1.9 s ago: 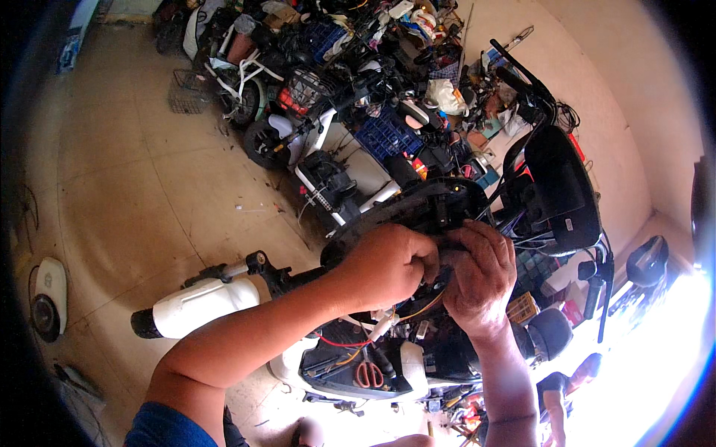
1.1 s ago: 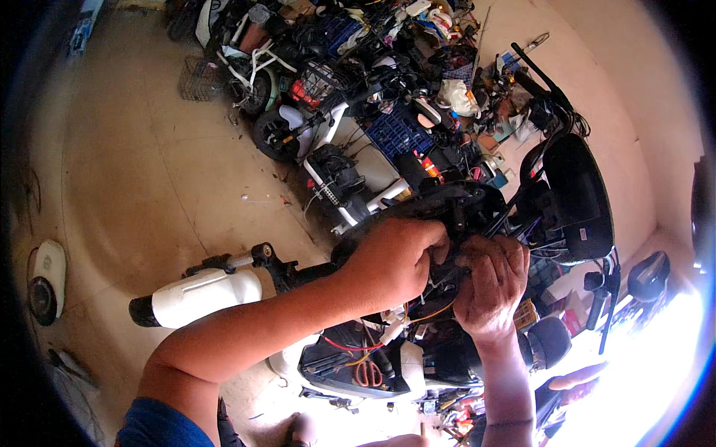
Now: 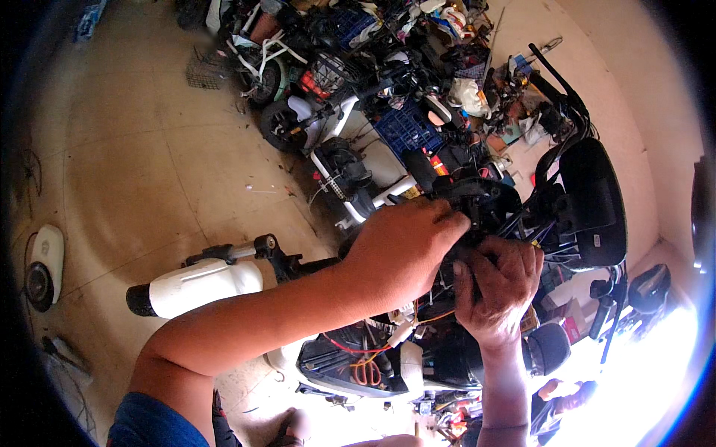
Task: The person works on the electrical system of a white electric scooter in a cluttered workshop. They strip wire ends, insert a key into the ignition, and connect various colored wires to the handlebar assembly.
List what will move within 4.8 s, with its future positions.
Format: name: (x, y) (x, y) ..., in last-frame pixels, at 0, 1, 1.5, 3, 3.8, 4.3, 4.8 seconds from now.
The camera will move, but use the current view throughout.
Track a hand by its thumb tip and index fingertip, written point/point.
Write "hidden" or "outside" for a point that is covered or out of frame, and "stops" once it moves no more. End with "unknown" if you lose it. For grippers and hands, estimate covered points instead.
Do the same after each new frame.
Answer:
left hand: (437, 249)/(450, 230) (421, 242)/(414, 236) (416, 242)/(408, 233) (421, 244)/(420, 237) (427, 243)/(440, 231) (431, 265)/(450, 241) (436, 254)/(454, 243)
right hand: (466, 266)/(473, 259) (444, 274)/(454, 267) (439, 274)/(453, 268) (437, 278)/(449, 268) (443, 274)/(449, 264) (451, 279)/(460, 269) (455, 274)/(457, 260)

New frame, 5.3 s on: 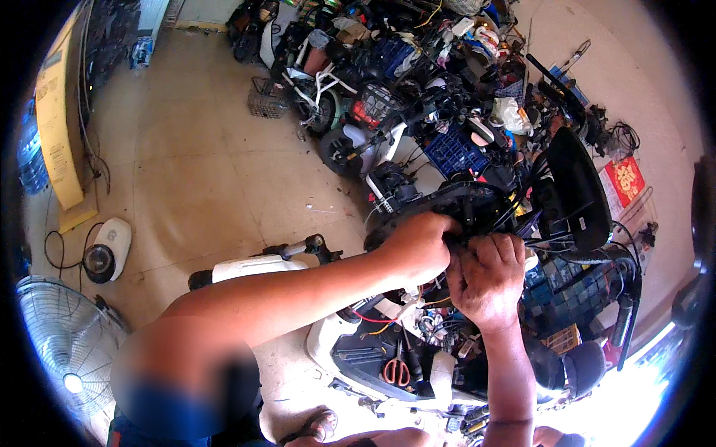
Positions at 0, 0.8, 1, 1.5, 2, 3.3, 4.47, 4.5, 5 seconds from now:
left hand: (441, 237)/(459, 230) (443, 244)/(446, 236) (446, 240)/(447, 234) (446, 243)/(448, 239) (447, 251)/(445, 251) (423, 264)/(429, 252) (426, 254)/(429, 248) (428, 255)/(431, 249) (437, 252)/(442, 245)
right hand: (458, 262)/(462, 252) (458, 263)/(462, 251) (457, 263)/(461, 251) (459, 263)/(465, 253) (468, 265)/(471, 255) (441, 292)/(444, 284) (458, 281)/(462, 265) (459, 280)/(464, 264) (454, 275)/(461, 257)

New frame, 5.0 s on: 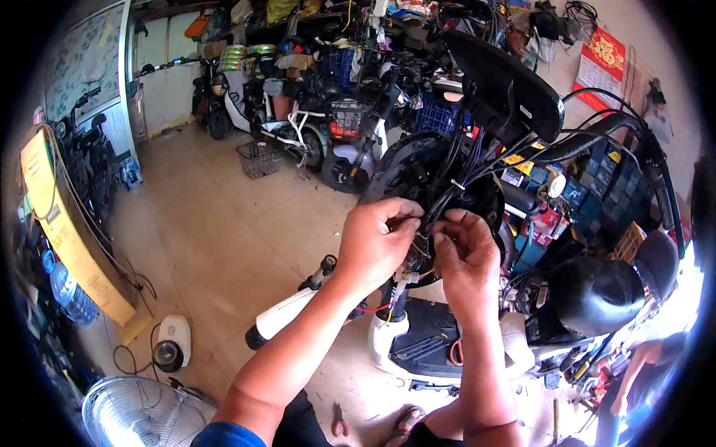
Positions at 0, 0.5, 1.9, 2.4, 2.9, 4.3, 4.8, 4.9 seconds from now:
red harness wire: (418, 226) (423, 226) (426, 236) hidden hidden (439, 222) (445, 220) (452, 221)
left hand: (415, 223)/(418, 213) (415, 220)/(423, 215) (412, 225)/(417, 218) (413, 221)/(421, 215) (419, 219)/(425, 206) (427, 223)/(420, 186) (431, 222)/(430, 190) (431, 224)/(431, 195)
right hand: (441, 237)/(443, 215) (442, 238)/(445, 219) (445, 241)/(438, 220) (444, 238)/(442, 221) (445, 235)/(448, 222) (454, 219)/(461, 209) (460, 212)/(466, 206) (464, 208)/(467, 203)

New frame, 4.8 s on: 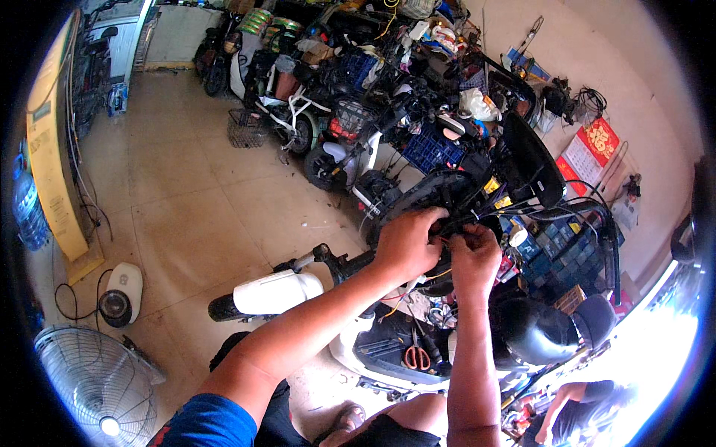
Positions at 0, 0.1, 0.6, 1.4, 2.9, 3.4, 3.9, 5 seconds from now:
white connector with red and yellow leads: (411, 286) (411, 286) (411, 286) (411, 286) (411, 286) (429, 275) (395, 256) (385, 250)
left hand: (438, 237)/(442, 212) (437, 238)/(441, 216) (436, 237)/(440, 221) (432, 237)/(434, 218) (374, 295)/(376, 276) (394, 313)/(401, 294) (345, 244)/(356, 235) (346, 237)/(354, 221)
right hand: (459, 235)/(463, 232) (463, 233)/(464, 230) (463, 232)/(464, 225) (444, 255)/(441, 247) (443, 265)/(440, 253) (447, 262)/(451, 245) (451, 258)/(452, 249) (444, 259)/(443, 250)

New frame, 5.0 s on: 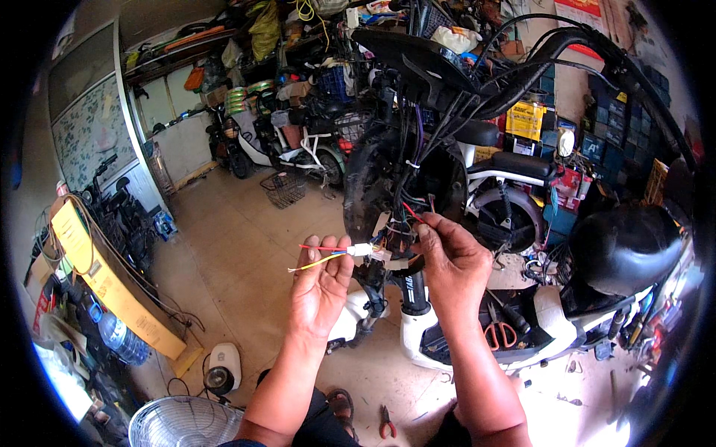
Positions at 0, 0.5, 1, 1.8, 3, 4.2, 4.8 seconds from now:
white connector with red and yellow leads: (359, 250) (353, 235) (372, 219) (394, 255) (398, 261) stops
left hand: (310, 256)/(312, 238) (309, 228)/(312, 215) (346, 223)/(358, 204) (402, 234)/(409, 236) (416, 231)/(426, 231) stops
right hand: (423, 230)/(424, 220) (423, 230)/(423, 228) (422, 228)/(416, 227) (428, 240)/(426, 232) (449, 233)/(453, 223) (430, 241)/(429, 229) (431, 238)/(436, 222)

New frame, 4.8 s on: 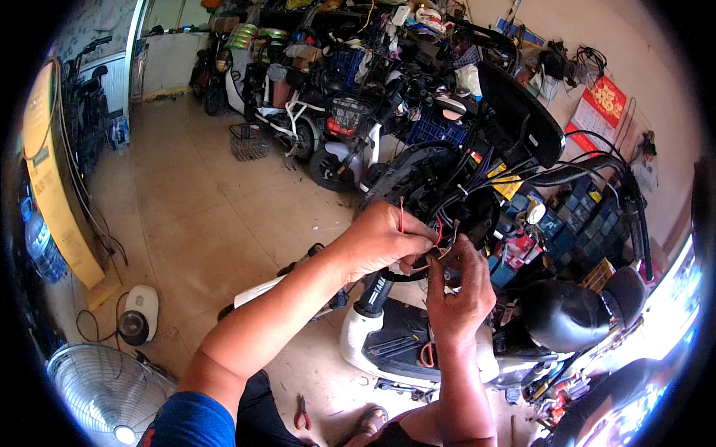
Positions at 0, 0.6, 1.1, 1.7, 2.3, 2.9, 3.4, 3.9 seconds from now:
left hand: (433, 246)/(436, 244) (431, 247)/(436, 245) (429, 246)/(434, 243) (428, 246)/(434, 243) (429, 248)/(437, 239) (427, 251)/(440, 233) (424, 248)/(432, 235) (416, 244)/(422, 231)
right hand: (444, 256)/(453, 244) (444, 257)/(449, 249) (452, 251)/(449, 250) (458, 251)/(441, 256) (463, 237)/(442, 252) (433, 239)/(423, 243) (500, 247)/(475, 252) outside

